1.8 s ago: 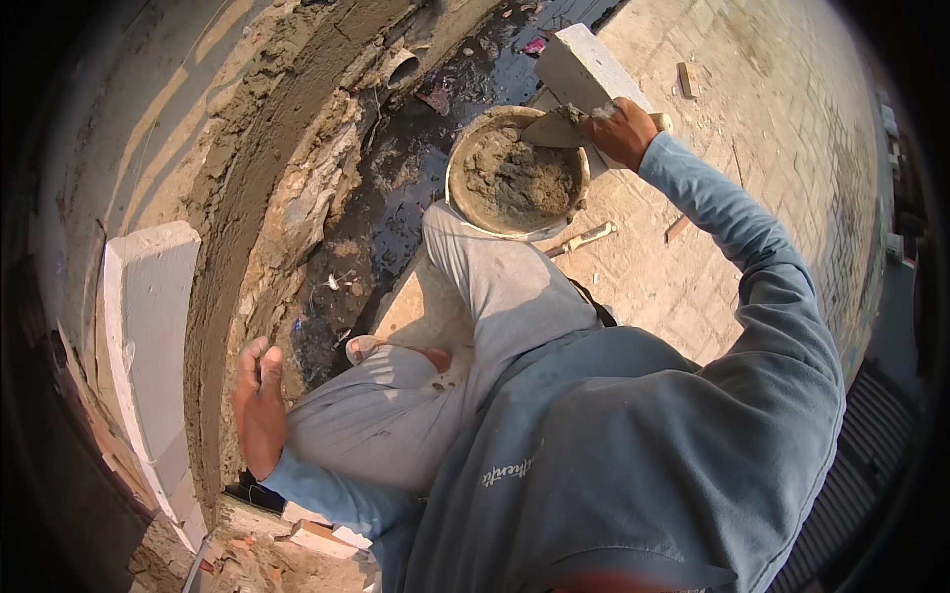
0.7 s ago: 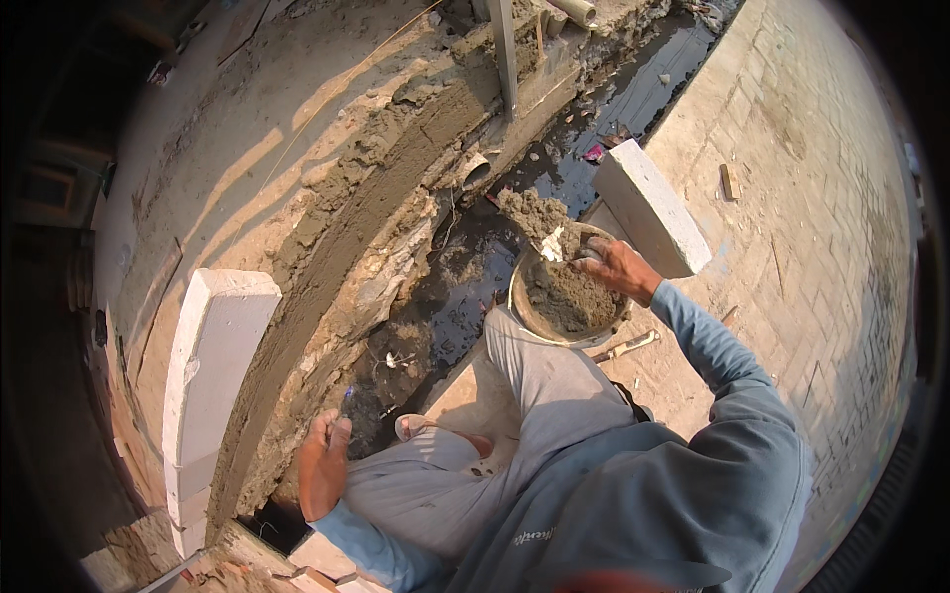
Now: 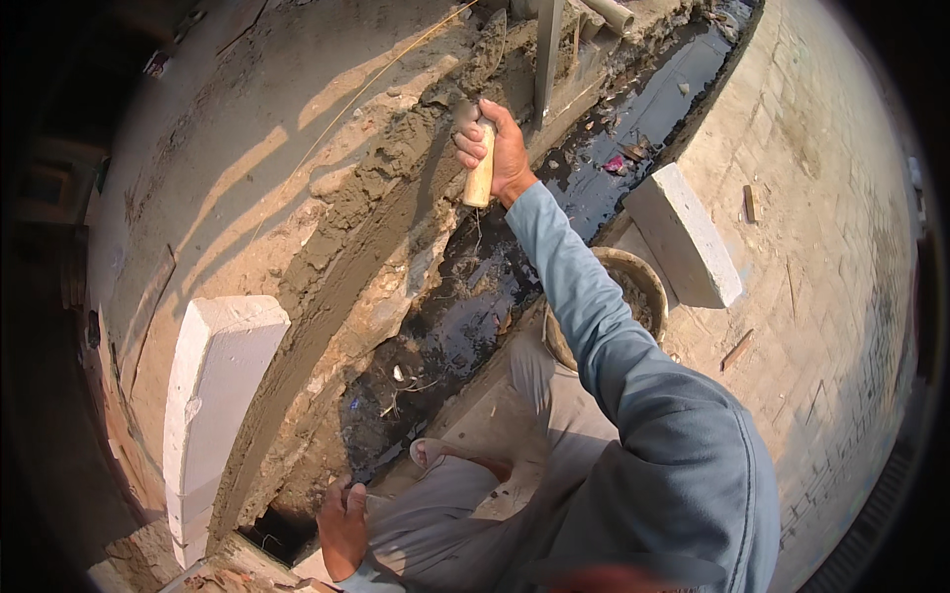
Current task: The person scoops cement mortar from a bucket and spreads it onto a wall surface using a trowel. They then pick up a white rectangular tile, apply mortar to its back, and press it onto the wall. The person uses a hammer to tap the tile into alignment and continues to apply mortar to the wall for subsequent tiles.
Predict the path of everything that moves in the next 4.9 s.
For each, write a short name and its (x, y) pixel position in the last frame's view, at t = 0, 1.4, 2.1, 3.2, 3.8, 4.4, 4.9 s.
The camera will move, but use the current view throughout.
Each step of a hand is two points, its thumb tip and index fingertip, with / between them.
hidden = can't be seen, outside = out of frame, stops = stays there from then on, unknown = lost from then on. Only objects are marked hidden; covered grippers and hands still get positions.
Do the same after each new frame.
pointed steel trowel with wooden handle: (473, 130) (511, 97) (450, 106) (630, 325) (468, 121) (378, 134) (441, 129)
left hand: (358, 489)/(349, 481) (358, 495)/(346, 483) (361, 493)/(346, 480) (375, 491)/(356, 474) (374, 494)/(356, 477) (376, 503)/(359, 487) (373, 505)/(358, 489)
right hand: (483, 102)/(478, 118) (506, 88)/(536, 105) (472, 98)/(459, 82) (653, 336)/(658, 324) (491, 142)/(488, 119) (409, 141)/(401, 121) (452, 115)/(484, 115)

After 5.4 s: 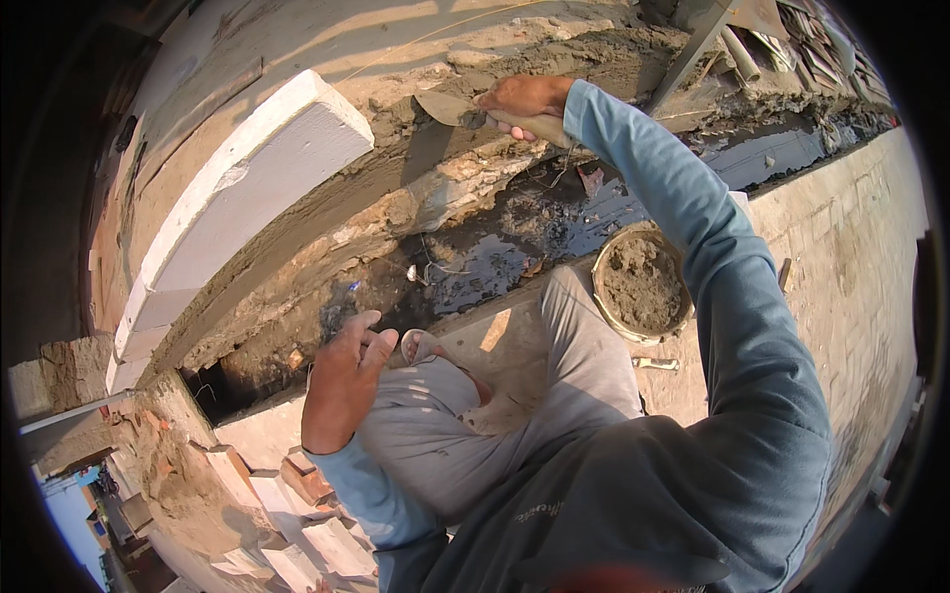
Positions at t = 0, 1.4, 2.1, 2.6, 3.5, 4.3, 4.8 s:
pointed steel trowel with wooden handle: (481, 117) (661, 323) (550, 119) (469, 81) (497, 77) (468, 142) (614, 90)
left hand: (391, 334)/(374, 315) (401, 319)/(384, 308) (399, 341)/(380, 322) (384, 364)/(365, 346) (390, 347)/(373, 329) (408, 316)/(390, 303) (385, 321)/(368, 306)
right hand: (478, 102)/(497, 124) (680, 332)/(679, 334) (559, 125)/(570, 112) (484, 77)/(497, 74) (509, 62)/(535, 63) (492, 154)/(498, 137) (613, 105)/(603, 108)

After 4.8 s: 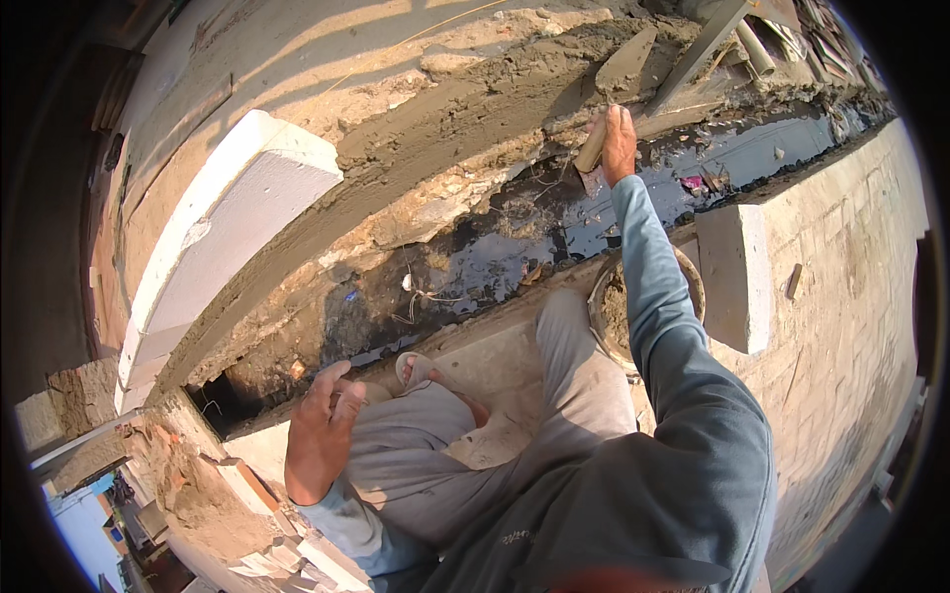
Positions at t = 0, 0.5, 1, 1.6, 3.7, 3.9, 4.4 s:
pointed steel trowel with wooden handle: (615, 89) (532, 149) (711, 215) (706, 293) (360, 432) (364, 432) (373, 422)
left hand: (362, 386)/(346, 365) (367, 388)/(350, 366) (282, 510)/(281, 495) (371, 497)/(376, 492) (460, 442)/(458, 435) stops
right hand: (614, 108)/(602, 109) (541, 178)/(553, 170) (706, 247)/(715, 230) (696, 311)/(700, 295) (358, 423)/(354, 411) (373, 433)/(372, 416) (387, 428)/(384, 403)

